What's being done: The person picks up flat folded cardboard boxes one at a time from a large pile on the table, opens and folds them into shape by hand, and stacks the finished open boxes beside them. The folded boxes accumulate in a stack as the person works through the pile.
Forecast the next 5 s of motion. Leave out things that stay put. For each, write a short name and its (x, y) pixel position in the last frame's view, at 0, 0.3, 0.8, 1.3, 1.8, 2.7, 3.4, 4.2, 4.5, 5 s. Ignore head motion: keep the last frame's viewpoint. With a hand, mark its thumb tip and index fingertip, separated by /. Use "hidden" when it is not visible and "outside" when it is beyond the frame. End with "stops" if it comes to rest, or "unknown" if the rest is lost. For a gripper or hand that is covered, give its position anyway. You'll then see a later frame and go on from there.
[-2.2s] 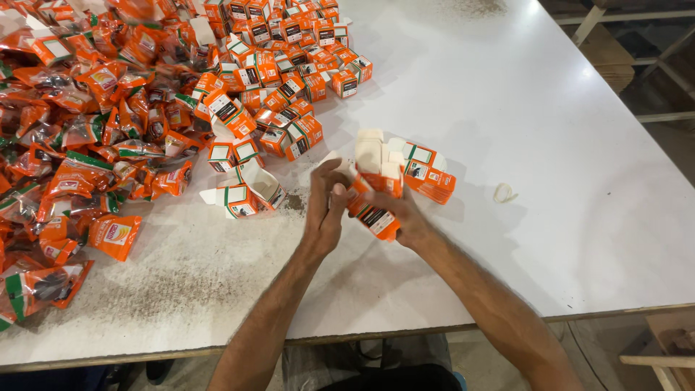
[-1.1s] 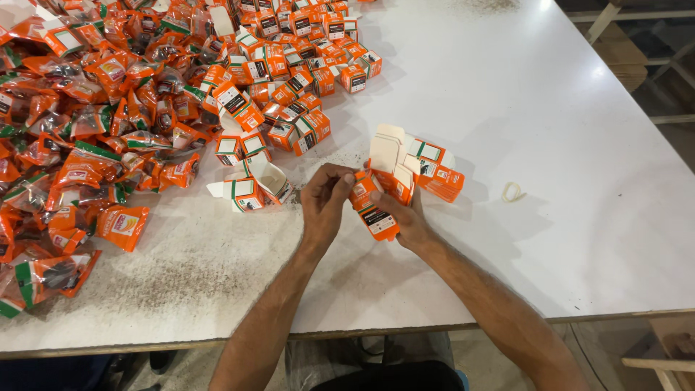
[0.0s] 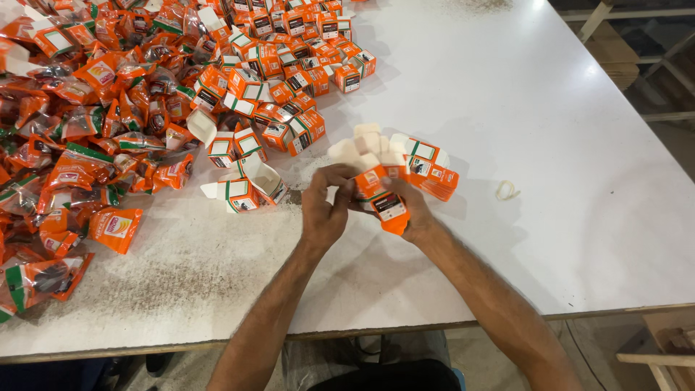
orange cardboard box: (380, 195) (370, 203) (363, 195) (376, 205) (278, 117) (267, 87) stops
orange cardboard box: hidden hidden hidden hidden hidden (374, 211) (361, 197) (376, 193) (239, 83) (198, 51)
thin bunch of flat orange cartons: (382, 157) (382, 167) (375, 177) (388, 165) (398, 164) (380, 169) (374, 196) (387, 169) (392, 164) (384, 162)
left hand: (352, 184)/(348, 179) (349, 184)/(344, 164) (347, 183)/(339, 164) (348, 177)/(354, 177) (312, 173)/(295, 146) (351, 181)/(350, 160) (347, 187)/(337, 161) (362, 184)/(361, 188) (306, 173)/(285, 145) (355, 190)/(350, 186)
right hand: (380, 182)/(362, 172) (364, 197)/(361, 176) (354, 213)/(354, 186) (373, 190)/(370, 171) (375, 182)/(383, 147) (370, 197)/(362, 173) (352, 214)/(355, 172) (366, 193)/(367, 170) (372, 194)/(386, 142) (390, 182)/(371, 172)

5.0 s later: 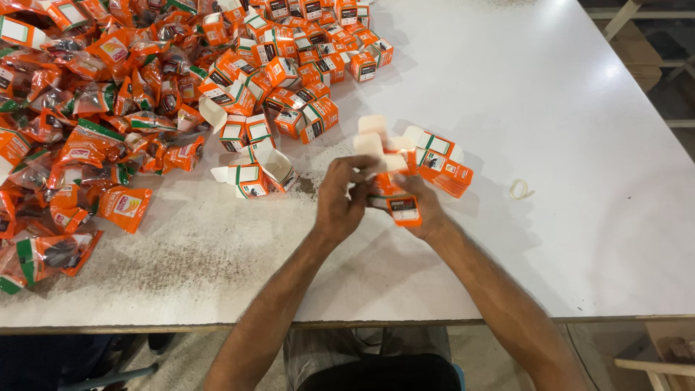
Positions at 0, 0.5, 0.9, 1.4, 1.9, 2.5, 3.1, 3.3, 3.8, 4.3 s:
orange cardboard box: (397, 193) (384, 184) (375, 191) (385, 193) (246, 59) (241, 42) (241, 42) (241, 42) (241, 42) hidden
orange cardboard box: hidden hidden hidden hidden (401, 163) (387, 183) (377, 188) (377, 190) (382, 192) (236, 62)
left hand: (364, 182)/(360, 178) (360, 169)/(365, 176) (354, 169)/(354, 157) (365, 173)/(368, 170) (338, 161)/(323, 131) (360, 169)/(352, 168) (351, 164)/(362, 179) (359, 174)/(352, 155) (367, 175)/(371, 171) (316, 158)/(275, 128)
right hand: (400, 175)/(381, 165) (373, 190)/(375, 167) (375, 191)/(376, 159) (385, 179)/(383, 159) (388, 174)/(373, 161) (398, 175)/(368, 173) (359, 202)/(373, 159) (358, 203)/(370, 158) (380, 178)/(374, 158) (384, 181)/(431, 115)

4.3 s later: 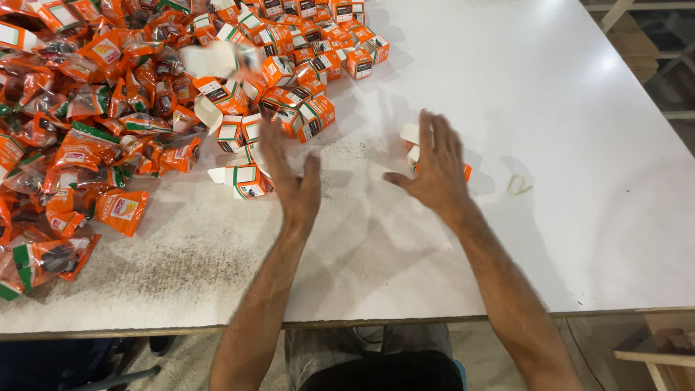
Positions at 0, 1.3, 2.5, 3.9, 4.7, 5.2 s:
orange cardboard box: (230, 62) (186, 51) stops
stack of flat orange cartons: (434, 160) (372, 165) (368, 148) (429, 174) stops
thick bunch of flat orange cartons: hidden (398, 172) (426, 155) (397, 174) (372, 166) (374, 165)
left hand: (313, 158)/(271, 127) (375, 189)/(376, 148) (364, 169)/(353, 149) (369, 201)/(393, 173) (390, 193)/(362, 152) (392, 192)/(359, 166)
right hand: (382, 179)/(427, 112) (388, 182)/(380, 155) (421, 144)/(412, 143) (410, 174)/(385, 160) (361, 195)/(371, 153) (360, 194)/(379, 162)

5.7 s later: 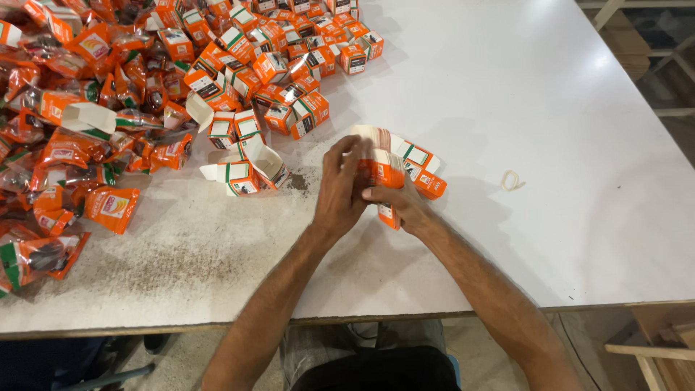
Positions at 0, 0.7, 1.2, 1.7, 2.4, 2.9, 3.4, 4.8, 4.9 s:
thick bunch of flat orange cartons: (380, 169) (398, 155) (392, 155) (397, 154) (381, 167) (392, 155) (389, 164) (380, 169) (381, 172)
orange cardboard box: hidden (375, 186) (370, 186) (382, 187) (250, 91) stops
orange cardboard box: hidden hidden hidden hidden hidden (382, 182) (360, 178) (162, 96) (149, 100)
left hand: (366, 183)/(362, 145) (358, 173)/(350, 155) (344, 158)/(351, 154) (352, 165)/(363, 163) (357, 168)/(346, 137) (352, 166)/(348, 160) (342, 158)/(364, 172) (365, 171)/(352, 143) (366, 173)/(358, 156)
right hand: (370, 194)/(363, 168) (374, 178)/(372, 154) (369, 184)/(369, 153) (385, 171)/(375, 153) (372, 193)/(365, 163) (393, 171)/(367, 162) (360, 198)/(378, 146) (375, 194)/(362, 166) (373, 199)/(358, 175)

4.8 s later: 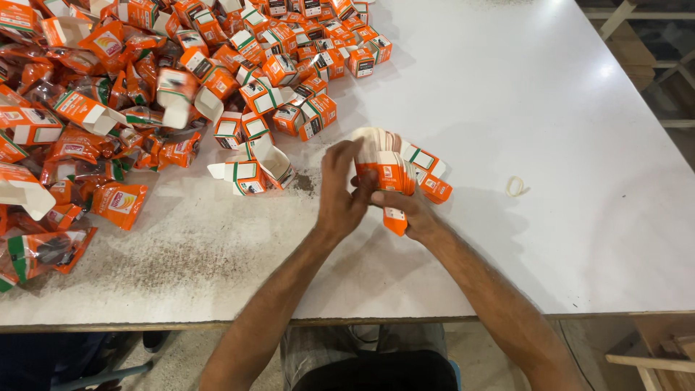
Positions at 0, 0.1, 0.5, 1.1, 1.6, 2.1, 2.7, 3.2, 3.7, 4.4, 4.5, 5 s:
thick bunch of flat orange cartons: (386, 172) (386, 175) (395, 164) (393, 166) (398, 159) (408, 159) (384, 175) (390, 165) (394, 162) (392, 162) (391, 163) (398, 162)
orange cardboard box: hidden hidden (383, 198) (366, 182) (380, 195) (381, 181) (180, 83) stops
orange cardboard box: hidden hidden hidden hidden hidden hidden hidden (381, 194) (377, 195) (375, 197) (376, 197) (366, 173)
left hand: (370, 174)/(358, 145) (371, 175)/(363, 159) (358, 168)/(357, 143) (350, 174)/(343, 148) (360, 171)/(358, 165) (366, 169)/(362, 170) (369, 173)/(358, 168) (369, 177)/(358, 172) (356, 171)/(361, 175) (356, 166)/(356, 166) (355, 166)/(356, 167) (357, 168)/(347, 169)
right hand: (380, 196)/(368, 169) (377, 201)/(363, 178) (380, 190)/(370, 168) (361, 201)/(373, 163) (378, 185)/(375, 165) (373, 183)/(379, 164) (376, 198)/(364, 176) (382, 185)/(367, 169) (375, 189)/(375, 163) (374, 189)/(373, 167) (374, 189)/(370, 170) (365, 191)/(385, 152)

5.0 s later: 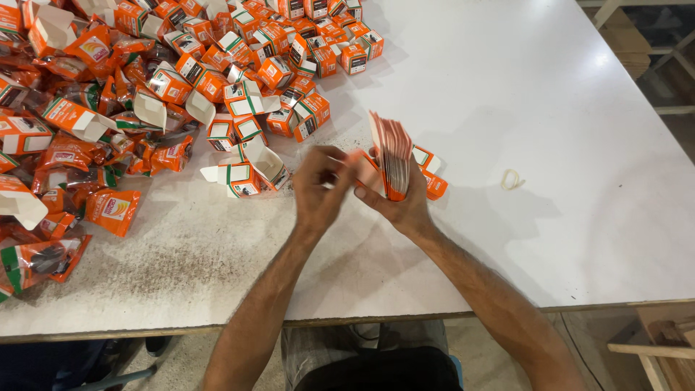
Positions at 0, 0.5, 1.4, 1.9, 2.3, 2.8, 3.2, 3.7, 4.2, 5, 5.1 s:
thick bunch of flat orange cartons: (393, 159) (381, 175) (384, 165) (390, 157) (399, 152) (386, 161) (379, 173) (382, 170) (376, 170) (386, 158) (390, 156)
orange cardboard box: (362, 171) (200, 23) (173, 53) stops
orange cardboard box: hidden hidden (362, 179) (374, 191) (380, 189) (210, 52) stops
orange cardboard box: hidden hidden hidden hidden hidden hidden hidden (372, 206) (360, 179) (375, 196) (380, 195)
left hand: (353, 166)/(343, 167) (361, 170)/(352, 165) (342, 162)/(336, 153) (351, 164)/(352, 163) (365, 172)/(365, 168) (347, 166)/(329, 131) (359, 170)/(346, 171) (351, 169)/(352, 151) (344, 163)/(351, 184) (349, 165)/(352, 168) (352, 170)/(358, 170)
right hand: (361, 189)/(380, 148) (369, 194)/(359, 170) (354, 198)/(363, 162) (373, 186)/(369, 163) (378, 179)/(377, 160) (371, 179)/(365, 158) (371, 186)/(359, 174) (362, 195)/(356, 172) (351, 200)/(373, 142) (372, 179)/(366, 167) (375, 174)/(371, 163)

